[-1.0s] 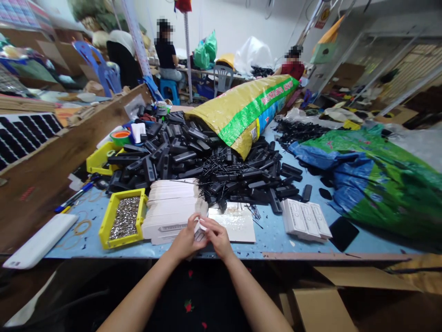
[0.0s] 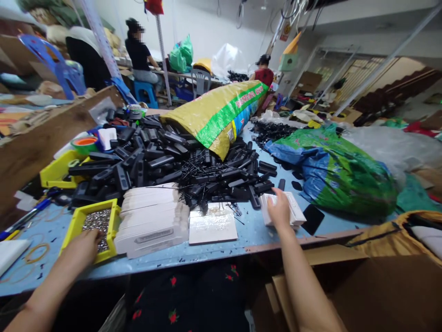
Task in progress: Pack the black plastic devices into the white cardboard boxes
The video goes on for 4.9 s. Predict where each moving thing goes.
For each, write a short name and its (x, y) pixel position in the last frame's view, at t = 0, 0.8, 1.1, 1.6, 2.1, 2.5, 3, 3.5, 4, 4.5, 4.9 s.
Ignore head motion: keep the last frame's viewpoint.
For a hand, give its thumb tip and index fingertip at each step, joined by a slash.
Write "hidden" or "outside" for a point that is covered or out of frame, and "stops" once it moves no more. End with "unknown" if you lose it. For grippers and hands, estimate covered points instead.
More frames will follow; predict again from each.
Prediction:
black plastic device: hidden (211, 226) (210, 228) (227, 222) (221, 224) (221, 224) (221, 224) (221, 227) (192, 250) (187, 244) hidden
white cardboard box: hidden (150, 236) (150, 236) (150, 236) (158, 261) (169, 255) (171, 265) (162, 246) (180, 253) (188, 238) (185, 236)
left hand: (102, 235)/(101, 239) (196, 239)/(191, 234) (196, 240)/(187, 241) (154, 248)/(157, 235) (169, 255)/(177, 249) (177, 275)/(173, 230) (191, 260)/(178, 220) (152, 235)/(154, 226) (189, 257)/(178, 233) (191, 246)/(189, 221) (191, 246)/(186, 225)
right hand: (267, 199)/(269, 190) (223, 212)/(220, 213) (223, 212)/(220, 215) (222, 215)/(223, 214) (190, 239)/(188, 226) (185, 260)/(188, 260) (186, 247)/(177, 239) (219, 232)/(217, 221) (206, 238)/(206, 224) (225, 222)/(225, 214) (193, 229)/(189, 219)

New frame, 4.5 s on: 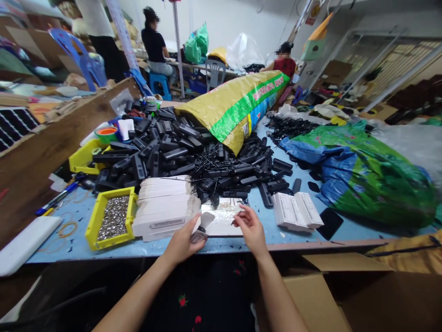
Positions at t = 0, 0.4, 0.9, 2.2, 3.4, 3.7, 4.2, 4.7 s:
white cardboard box: (200, 231) (198, 229) (195, 229) (280, 209) stops
black plastic device: hidden hidden hidden (238, 206) (242, 225) (241, 217) stops
white cardboard box: hidden hidden (165, 224) (165, 224) (165, 224) (171, 227) (185, 242) (182, 257)
left hand: (202, 239)/(200, 214) (201, 238)/(197, 218) (201, 236)/(192, 206) (118, 219)/(119, 220) (179, 235)/(177, 224) (165, 236)/(170, 226) (193, 258)/(192, 223) (202, 250)/(192, 213)
right hand: (236, 218)/(236, 210) (205, 222)/(201, 212) (199, 226)/(193, 218) (251, 204)/(250, 198) (238, 218)/(240, 219) (240, 206)/(250, 202) (191, 247)/(192, 242) (199, 240)/(191, 227)

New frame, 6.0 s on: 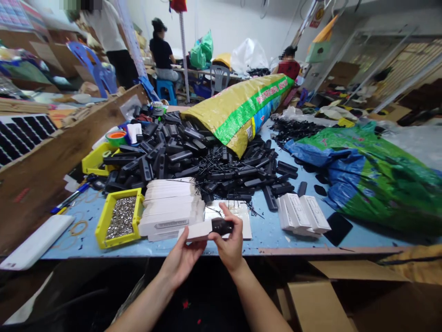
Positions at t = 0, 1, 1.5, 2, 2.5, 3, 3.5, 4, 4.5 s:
black plastic device: (222, 226) (192, 233) hidden hidden hidden hidden hidden hidden hidden
white cardboard box: (199, 231) (192, 227) (191, 227) (192, 231) (199, 232) (199, 233) (202, 238) (302, 207) (304, 211)
left hand: (187, 228)/(193, 226) (196, 234)/(194, 209) (197, 235)/(191, 212) (201, 234)/(189, 206) (201, 235)/(194, 208) (202, 234)/(195, 208) (198, 224)/(188, 206) (125, 219)/(126, 217) (132, 217)/(133, 215)

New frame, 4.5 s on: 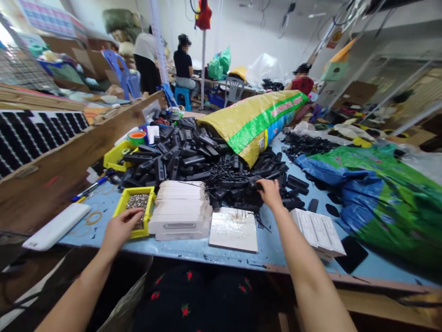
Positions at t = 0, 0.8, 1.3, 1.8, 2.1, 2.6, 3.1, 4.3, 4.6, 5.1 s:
black plastic device: (258, 187) (228, 227) (241, 228) (236, 227) (236, 227) (236, 227) (237, 232) (206, 244) hidden hidden
white cardboard box: (177, 226) (177, 226) (177, 226) (187, 258) (189, 252) (195, 257) (183, 235) (212, 237) (209, 234) (213, 242)
left hand: (145, 215)/(144, 213) (211, 240)/(204, 236) (178, 238)/(184, 227) (196, 249)/(201, 239) (194, 261)/(194, 230) (207, 258)/(199, 216) (174, 226)/(178, 220) (208, 247)/(207, 222) (210, 245)/(206, 217) (206, 232)/(197, 211)
right hand: (261, 189)/(258, 182) (237, 215)/(236, 217) (235, 221)/(237, 220) (200, 240)/(199, 224) (203, 250)/(206, 252) (205, 242)/(198, 233) (233, 236)/(234, 225) (218, 233)/(218, 230) (211, 231)/(206, 222) (205, 257)/(220, 221)

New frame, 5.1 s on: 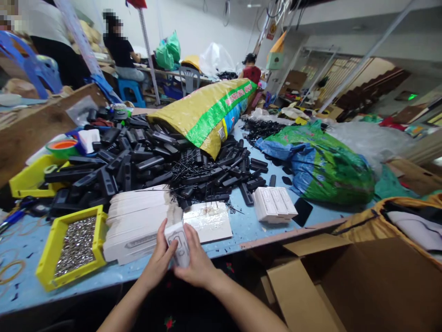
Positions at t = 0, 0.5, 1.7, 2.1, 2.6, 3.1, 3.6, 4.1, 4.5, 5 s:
white cardboard box: (178, 245) (241, 198) (249, 206) stops
black plastic device: hidden hidden (240, 190) (208, 218) (205, 228) (199, 225) (216, 231) (213, 223) stops
white cardboard box: hidden hidden (144, 240) (144, 240) (144, 240) (144, 240) (144, 240) (162, 239) (157, 265) (162, 272)
left hand: (175, 236)/(163, 217) (126, 239)/(117, 229) (83, 244)/(82, 250) (82, 248)/(83, 256) (99, 241)/(100, 241) (180, 239)/(172, 239) (166, 250)/(161, 237) (153, 254)/(159, 249) (170, 274)/(166, 237) (183, 260)/(165, 222)
right hand: (179, 261)/(189, 220) (243, 205)/(247, 196) (241, 190)/(238, 185) (215, 221)/(215, 213) (204, 230)/(204, 221) (213, 210)/(209, 212) (203, 224)/(204, 224) (210, 212)/(218, 203) (171, 262)/(173, 259) (175, 249)/(165, 242)

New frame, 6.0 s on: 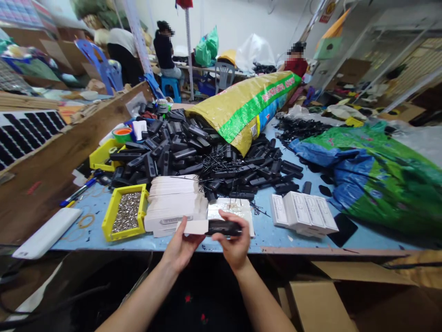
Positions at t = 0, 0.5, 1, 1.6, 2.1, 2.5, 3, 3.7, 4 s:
black plastic device: (224, 228) (195, 235) (197, 232) hidden hidden hidden hidden hidden hidden
white cardboard box: (195, 227) (194, 228) (199, 225) (197, 225) (230, 210) (273, 199) (275, 206) stops
black plastic device: hidden hidden hidden hidden hidden hidden (270, 189) (230, 217) (227, 218)
left hand: (186, 219)/(191, 216) (199, 235)/(193, 215) (200, 235)/(199, 210) (203, 233)/(194, 204) (175, 219)/(164, 200) (130, 215)/(132, 215) (132, 214)/(131, 219) (208, 226)/(208, 224) (208, 228)/(204, 225)
right hand: (218, 240)/(232, 220) (258, 208)/(256, 207) (242, 204)/(238, 205) (201, 222)/(196, 215) (228, 226)/(239, 202) (268, 203)/(268, 191) (270, 184)/(269, 180) (239, 205)/(237, 206) (236, 206)/(235, 207)

